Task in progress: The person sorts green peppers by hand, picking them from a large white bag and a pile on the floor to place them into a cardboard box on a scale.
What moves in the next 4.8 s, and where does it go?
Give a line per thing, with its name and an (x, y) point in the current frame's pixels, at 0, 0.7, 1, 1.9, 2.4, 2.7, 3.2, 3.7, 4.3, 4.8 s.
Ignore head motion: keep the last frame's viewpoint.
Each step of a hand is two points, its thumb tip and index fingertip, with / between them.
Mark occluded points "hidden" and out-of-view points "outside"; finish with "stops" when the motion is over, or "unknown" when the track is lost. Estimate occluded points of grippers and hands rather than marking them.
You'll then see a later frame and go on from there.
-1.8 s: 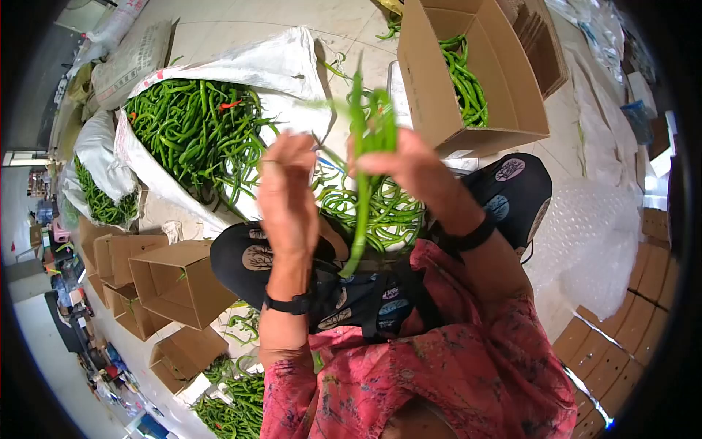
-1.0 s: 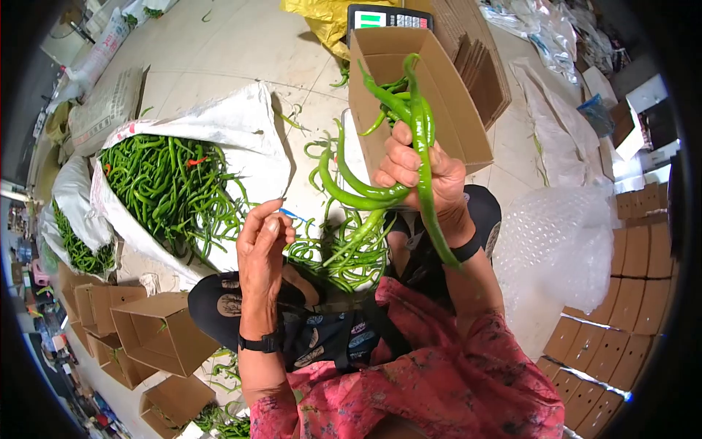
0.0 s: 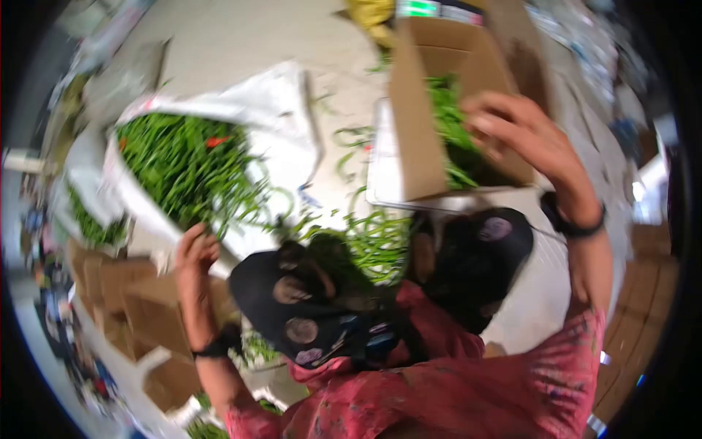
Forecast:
bunch of green peppers: hidden hidden hidden hidden hidden (224, 185) (242, 196) (175, 178) (118, 243) (253, 267)
long hooked green pepper: hidden hidden hidden hidden hidden hidden hidden hidden (86, 130) (248, 165)
left hand: (201, 237)/(202, 227) (201, 204)/(198, 196) (224, 187)/(212, 173) (250, 179)/(219, 172) (238, 182)/(221, 170) (237, 184)/(221, 171) (251, 209)/(241, 187) (177, 194)/(183, 176) (110, 275)/(132, 245) (239, 293)/(263, 232)
right hand: (483, 123)/(470, 120) (316, 233)/(312, 234) (321, 224)/(321, 228) (318, 224)/(319, 229) (318, 215)/(314, 220) (318, 216)/(313, 221) (318, 228)/(320, 232) (316, 227)/(315, 230) (336, 186)/(330, 186) (245, 255)/(236, 232)

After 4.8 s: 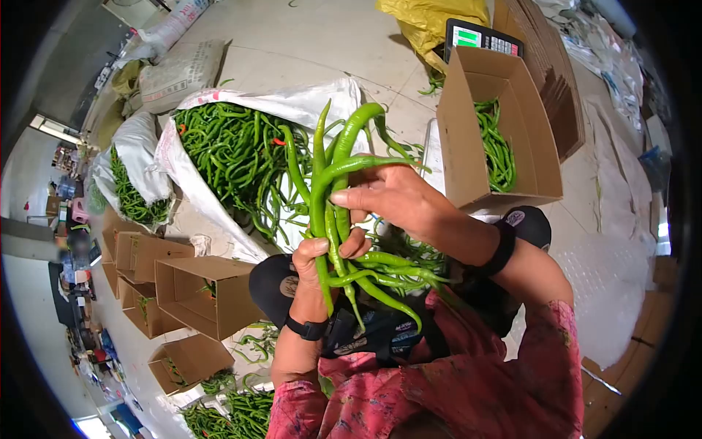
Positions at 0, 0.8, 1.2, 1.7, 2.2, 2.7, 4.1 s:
bunch of green peppers: (332, 225) (323, 215) (330, 207) (333, 214) (336, 214) (323, 217) (343, 208)
long hooked green pepper: (349, 137) (487, 111) (560, 80) hidden hidden hidden hidden
thin pale green pepper: hidden hidden hidden (329, 154) (355, 174) (391, 166) hidden
left hand: (316, 245)/(345, 198) (320, 240)/(331, 213) (329, 234)/(338, 207) (332, 230)/(345, 201) (348, 231)/(347, 195) (335, 228)/(325, 192) (361, 223)/(350, 198)
right hand: (342, 200)/(330, 189) (506, 130)/(472, 141) (577, 95)/(544, 84) (424, 242)/(419, 226) (361, 253)/(369, 242) (405, 197)/(402, 193) (353, 245)/(361, 230)

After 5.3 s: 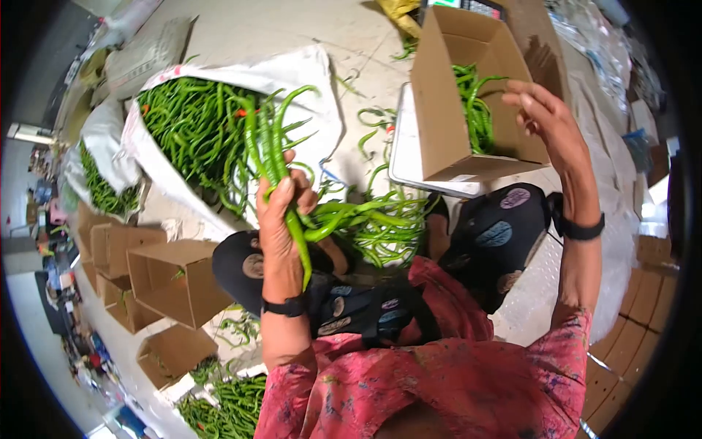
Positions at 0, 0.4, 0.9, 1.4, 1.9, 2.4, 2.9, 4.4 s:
bunch of green peppers: (280, 176) (284, 182) (313, 185) (304, 194) (303, 201) (308, 211) (305, 207) (426, 171)
pair of long green peppers: hidden hidden (340, 147) (357, 174) (362, 149) (484, 104) hidden hidden
left hand: (289, 180)/(287, 154) (280, 180)/(290, 155) (319, 187)/(325, 168) (285, 168)/(309, 158) (285, 170)/(302, 155) (271, 171)/(301, 149) (278, 174)/(307, 151) (367, 192)/(365, 182)
right hand: (523, 97)/(509, 87) (367, 230)/(361, 219) (330, 187)/(321, 179) (360, 210)/(367, 204) (383, 186)/(361, 190) (494, 138)/(468, 124) (362, 250)/(356, 208) (432, 172)/(420, 168)

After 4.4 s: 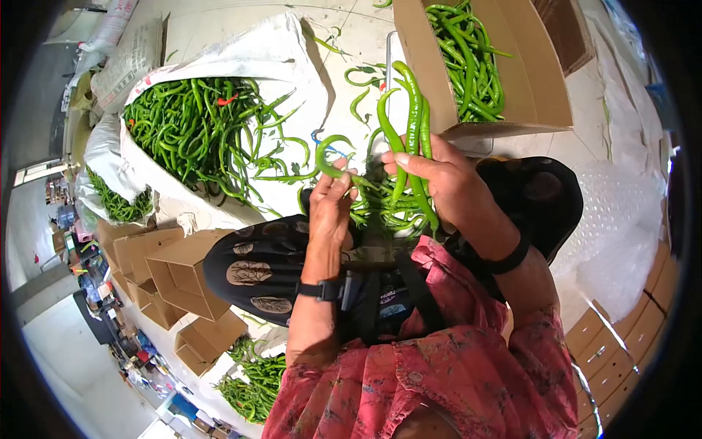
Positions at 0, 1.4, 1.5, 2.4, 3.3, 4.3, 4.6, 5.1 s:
bunch of green peppers: (406, 148) (350, 67) (398, 60) (505, 55) hidden hidden hidden hidden
left hand: (345, 176)/(344, 163) (358, 143)/(340, 74) (421, 129)/(397, 50) outside (261, 210)/(256, 202) (211, 132)/(202, 122) (209, 131)/(189, 125) (211, 162)/(185, 146)
right hand: (405, 156)/(392, 149) (411, 246)/(403, 226) (413, 251)/(406, 234) (449, 239)/(441, 215) (347, 222)/(337, 208) (309, 193)/(311, 186) stops

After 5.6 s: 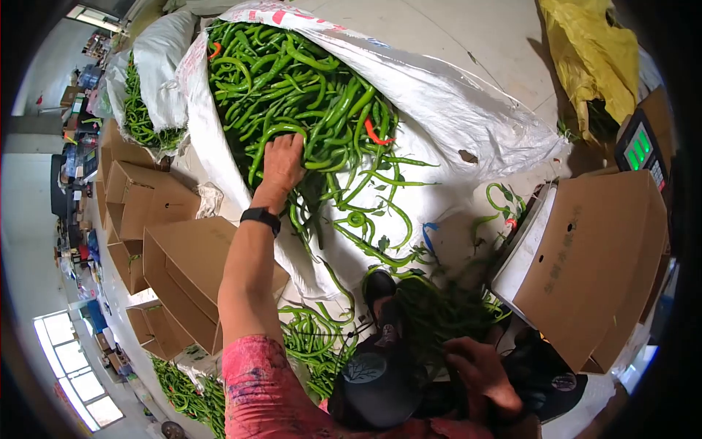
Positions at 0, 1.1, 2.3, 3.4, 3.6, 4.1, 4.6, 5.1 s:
bunch of curly green peppers: (285, 140) (363, 409) (476, 419) outside (469, 434) outside (469, 438) (475, 435)
long curved green pepper: hidden (530, 273) (574, 386) hidden hidden hidden hidden hidden
left hand: (302, 165)/(303, 134) (308, 416)/(322, 362) (457, 417)/(458, 393) outside/(472, 411) (452, 429)/(462, 404) (456, 436)/(468, 420) (464, 425)/(475, 408) (463, 424)/(471, 406)
right hand: (452, 359)/(449, 343) (516, 383)/(504, 367) (568, 397)/(565, 362) outside outside outside outside unknown

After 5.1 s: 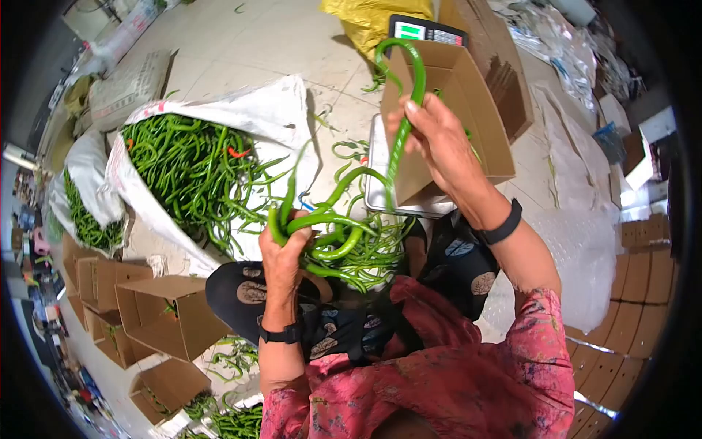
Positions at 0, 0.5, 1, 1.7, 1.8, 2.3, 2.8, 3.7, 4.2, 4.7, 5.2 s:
bunch of curly green peppers: (309, 223) (299, 232) (302, 245) (260, 231) (247, 231) (260, 231) (275, 228) (304, 212) (308, 232) (292, 246) (296, 237)
pair of curved green peppers: hidden (363, 168) (369, 208) (382, 175) (393, 165) (440, 167) (515, 141) (472, 156) hidden hidden hidden
left hand: (305, 229)/(305, 217) (290, 231)/(290, 213) (289, 228)/(292, 209) (241, 216)/(246, 211) (228, 220)/(233, 215) (243, 218)/(245, 211) (262, 215)/(262, 207) (299, 199)/(291, 194) (295, 222)/(291, 216) (267, 232)/(288, 213) (305, 237)/(296, 203)
right hand: (409, 103)/(398, 107) (446, 102)/(442, 79) (371, 232)/(364, 217) (377, 165)/(376, 170) (398, 153)/(392, 158) (458, 174)/(449, 165) (529, 115)/(524, 103) (464, 129)/(470, 131) (457, 154)/(456, 149) (356, 245)/(339, 223) (337, 246)/(325, 232)

